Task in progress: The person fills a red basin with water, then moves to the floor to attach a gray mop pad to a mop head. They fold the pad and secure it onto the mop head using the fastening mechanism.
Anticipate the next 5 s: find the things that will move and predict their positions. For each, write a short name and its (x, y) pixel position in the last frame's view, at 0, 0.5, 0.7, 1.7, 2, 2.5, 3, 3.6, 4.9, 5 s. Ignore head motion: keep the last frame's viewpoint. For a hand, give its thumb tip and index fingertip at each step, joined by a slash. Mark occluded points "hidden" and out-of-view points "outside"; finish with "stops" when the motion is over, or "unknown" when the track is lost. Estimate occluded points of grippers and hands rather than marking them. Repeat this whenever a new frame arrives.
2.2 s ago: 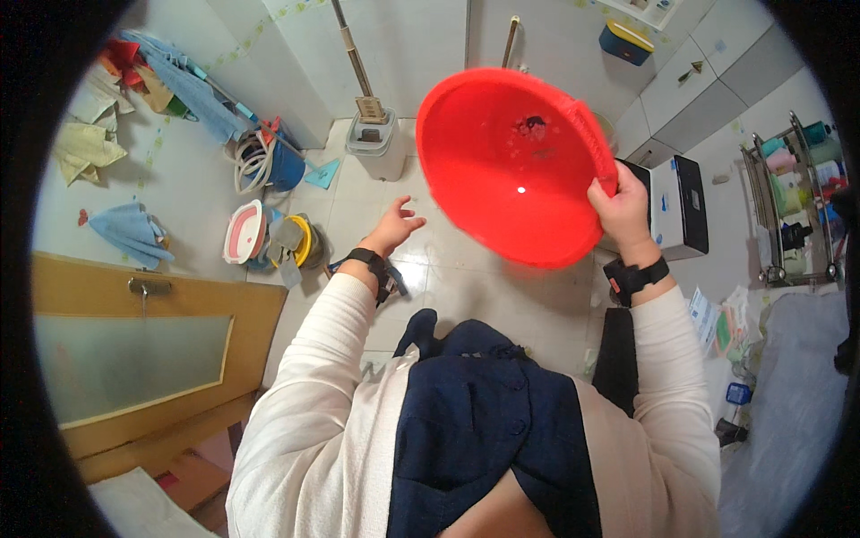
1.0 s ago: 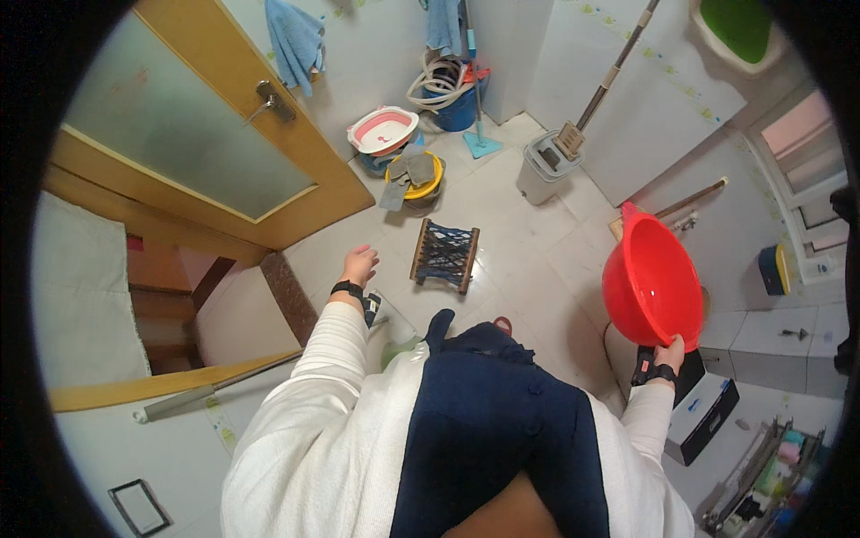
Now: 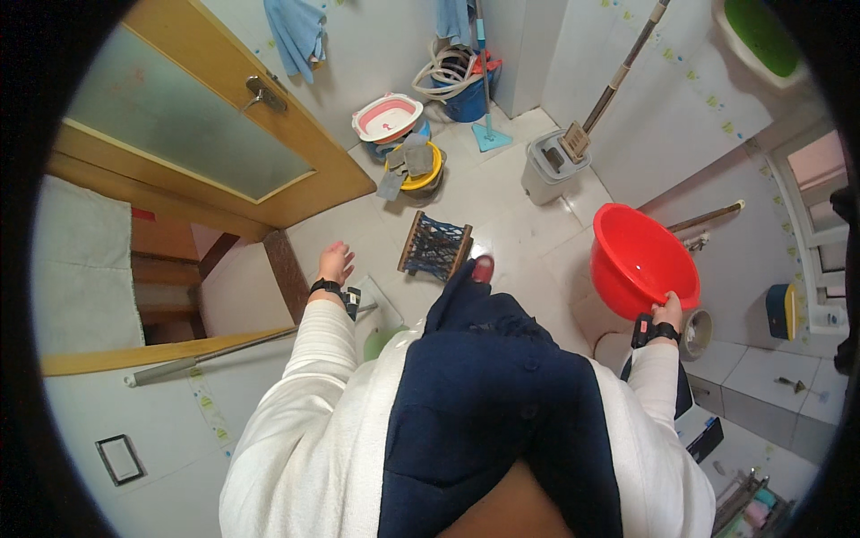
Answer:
red plastic basin: (644, 264) (632, 247) (638, 254) (470, 113) (470, 110) (455, 123) (451, 134) stops
gray mop bucket: (552, 167) (552, 167) (552, 167) (552, 167) (552, 167) (552, 167) (557, 166) (560, 161) (542, 106) (543, 105)
left hand: (346, 246)/(342, 241) (357, 236)/(353, 231) (367, 217)/(364, 212) (419, 120)/(430, 143) (425, 143)/(430, 144) (422, 152)/(423, 152) (429, 165)/(430, 165) (422, 165)/(422, 165) stops
right hand: (658, 305)/(662, 297) (655, 280)/(658, 276) (657, 293)/(660, 293) (506, 135)/(511, 127) (532, 128)/(520, 134) (563, 205)/(570, 218) (558, 201)/(556, 206) (563, 195)/(563, 200) (554, 124)/(553, 128) (555, 121)/(552, 126)

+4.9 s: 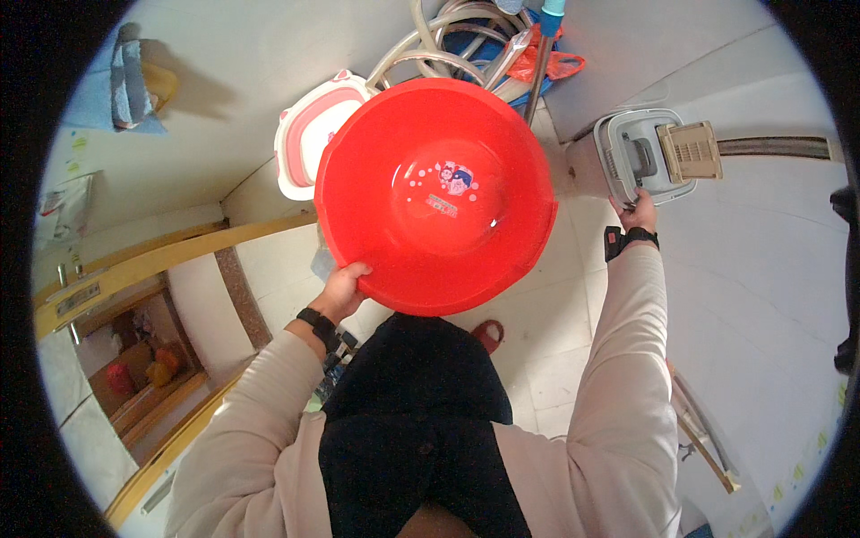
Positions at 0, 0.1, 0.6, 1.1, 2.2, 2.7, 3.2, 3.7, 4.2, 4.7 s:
red plastic basin: (435, 196) (434, 197) (434, 185) (438, 148) (479, 218) (466, 230) (571, 228) (587, 259) (606, 273) (564, 379)
flat mop with tan head: (759, 148) (759, 148) (759, 148) hidden (800, 176) stops
left hand: (369, 268)/(374, 246) (370, 269)/(373, 248) (372, 266)/(377, 245) (333, 241)/(342, 218) (293, 284)/(315, 248) (264, 314)/(287, 255) (186, 324)/(187, 292) (200, 334)/(201, 312) (184, 263)/(192, 245) (224, 209)/(238, 193)
right hand: (636, 188)/(630, 186) (639, 184)/(630, 183) (749, 175)/(773, 196) unknown

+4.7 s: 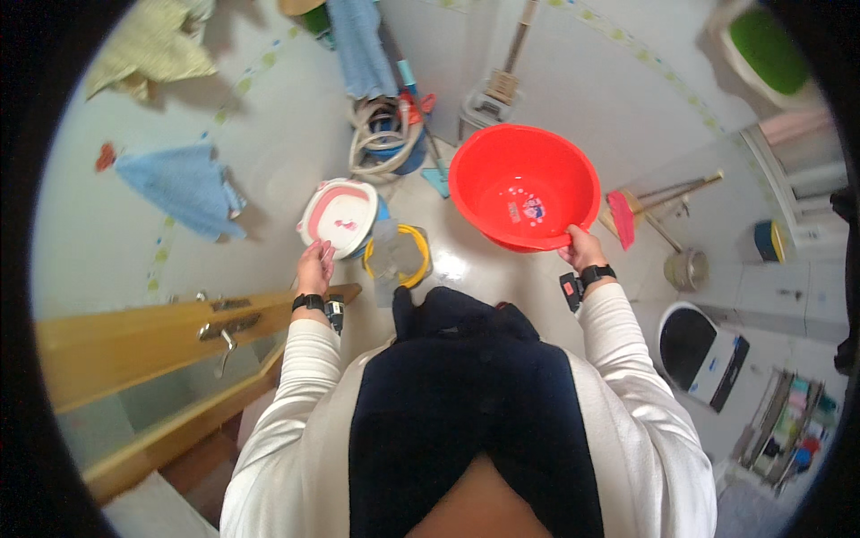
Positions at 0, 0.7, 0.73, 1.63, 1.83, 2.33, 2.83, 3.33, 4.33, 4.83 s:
red plastic basin: (524, 188) (602, 255) (605, 258) (621, 300) (625, 317) (633, 315) (604, 277) (555, 240) (522, 273) (522, 273)
gray-green fluffy cloth: (400, 254) (400, 254) (400, 254) (400, 254) (400, 254) (400, 254) (400, 254) (400, 254) (393, 254) (366, 238)
left hand: (317, 246)/(319, 240) (392, 224)/(395, 220) (393, 224)/(396, 220) (444, 221)/(445, 216) (450, 222)/(451, 216) (437, 232)/(438, 228) (403, 273)/(403, 274) (388, 258)/(373, 255) (389, 246)/(382, 246) (359, 232)/(358, 232)
right hand: (568, 225)/(564, 229) (605, 303)/(603, 303) (606, 303)/(605, 304) (621, 329)/(617, 328) (622, 346)/(619, 346) (626, 348)/(623, 349) (610, 311)/(608, 313) (575, 272)/(572, 273) (591, 266)/(593, 269) (585, 262)/(585, 262)

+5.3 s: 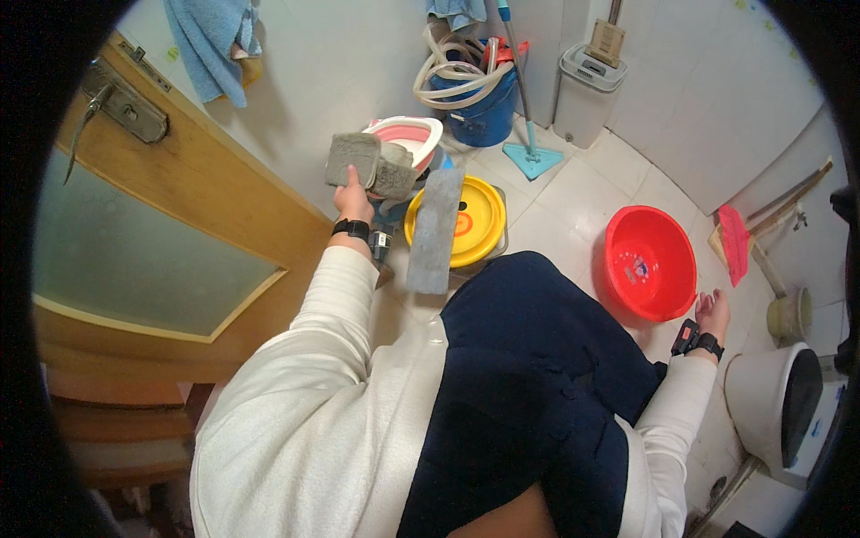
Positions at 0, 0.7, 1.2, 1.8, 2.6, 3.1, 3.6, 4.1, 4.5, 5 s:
gray-green fluffy cloth: (368, 164) (443, 210) (441, 214) (441, 213) (659, 224) (688, 246) (689, 232) (676, 230) (677, 238) (680, 224)
left hand: (351, 165)/(357, 176) (427, 201)/(424, 206) (425, 208)/(416, 213) (420, 200)/(411, 205) (658, 192)/(656, 196) (668, 272)/(682, 214) (668, 262)/(664, 196) (669, 256)/(671, 216) (670, 238)/(674, 228) (658, 214)/(648, 224)
right hand: (717, 288)/(712, 288) (717, 293)/(712, 294) (717, 294)/(712, 295) (717, 294)/(712, 294) (689, 248)/(702, 224) (716, 248)/(706, 247) (705, 242)/(697, 239) (692, 238)/(683, 236) (692, 241)/(685, 236) (697, 245)/(690, 239)

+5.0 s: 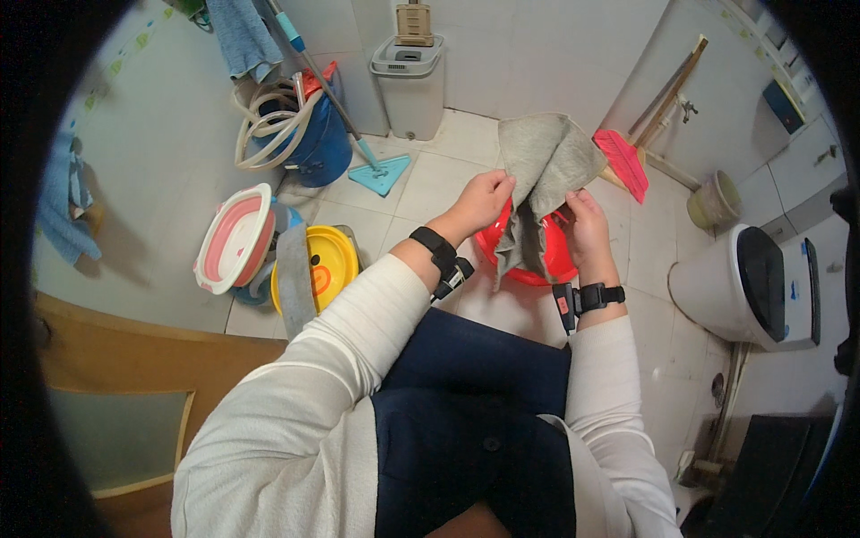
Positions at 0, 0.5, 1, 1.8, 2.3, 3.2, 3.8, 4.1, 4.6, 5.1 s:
flat mop with tan head: (414, 20) (414, 20) (414, 20) (414, 20) (414, 20) (414, 20) (414, 20) (414, 20) outside outside
gray-green fluffy cloth: (543, 178) (548, 194) (559, 218) (500, 174) (550, 195) (584, 191) (543, 147) (550, 169) (579, 170) (576, 192)
left hand: (512, 179)/(507, 193) (484, 159)/(491, 172) (530, 201)/(513, 173) (427, 124)/(464, 118) (406, 122)/(455, 120) (491, 129)/(494, 128) (491, 120)/(491, 122) (452, 55)/(434, 43) outside outside
right hand: (571, 191)/(560, 188) (605, 198)/(594, 194) (590, 184)/(583, 178) (571, 196)/(541, 207) (591, 194)/(608, 175) (632, 232)/(634, 218) (615, 222)/(615, 210) (611, 221)/(613, 208) (634, 200)/(641, 202) (630, 217)/(636, 219)

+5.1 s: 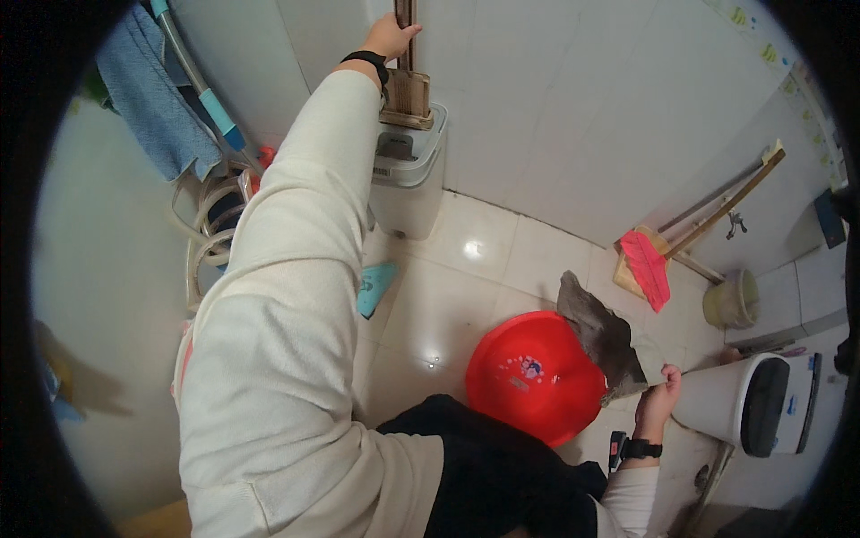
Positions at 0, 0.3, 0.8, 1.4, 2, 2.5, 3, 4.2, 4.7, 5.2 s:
flat mop with tan head: (404, 43) (401, 30) (384, 16) (369, 3) (377, 267) (175, 410) (135, 421) (162, 403) (212, 328) (215, 341)
gray-green fluffy cloth: (602, 336) (597, 335) (596, 344) (579, 340) (551, 351) (501, 411) (389, 512) stops
gray mop pad with cream backing: (296, 500) (296, 500) (296, 500) (296, 500) (296, 500) (296, 500) (271, 471) outside (483, 468) (489, 448)
left hand: (414, 26)/(397, 21) (412, 11)/(395, 8) outside unknown
right hand: (657, 370)/(662, 373) (651, 366)/(657, 370) (651, 374)/(658, 375) (642, 356)/(646, 347) (597, 365)/(596, 362) (308, 424)/(308, 412) (283, 439)/(291, 436) (529, 500)/(513, 508) (522, 441)/(514, 447) (551, 450)/(539, 457)

